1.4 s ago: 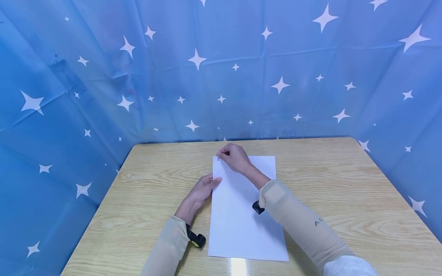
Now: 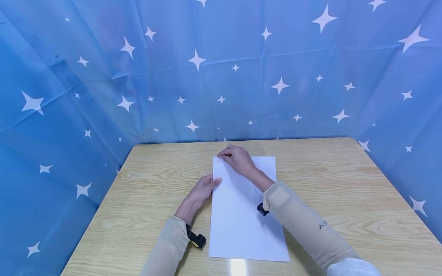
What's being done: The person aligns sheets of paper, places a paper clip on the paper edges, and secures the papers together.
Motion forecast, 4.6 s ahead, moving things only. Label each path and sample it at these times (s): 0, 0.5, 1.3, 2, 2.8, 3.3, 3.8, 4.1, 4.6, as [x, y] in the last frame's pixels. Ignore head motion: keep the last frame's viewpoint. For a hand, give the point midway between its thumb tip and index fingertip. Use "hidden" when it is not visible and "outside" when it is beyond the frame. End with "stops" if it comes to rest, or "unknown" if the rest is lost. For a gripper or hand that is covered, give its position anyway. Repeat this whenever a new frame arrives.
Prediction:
right hand: [224, 156] [224, 157] [250, 149] [276, 160] [276, 178] [282, 177] stops

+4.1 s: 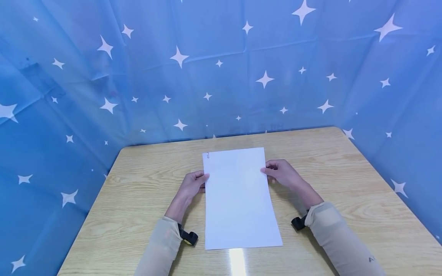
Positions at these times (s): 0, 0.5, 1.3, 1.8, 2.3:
small paper clip: [208, 155] [210, 157] [212, 161] stops

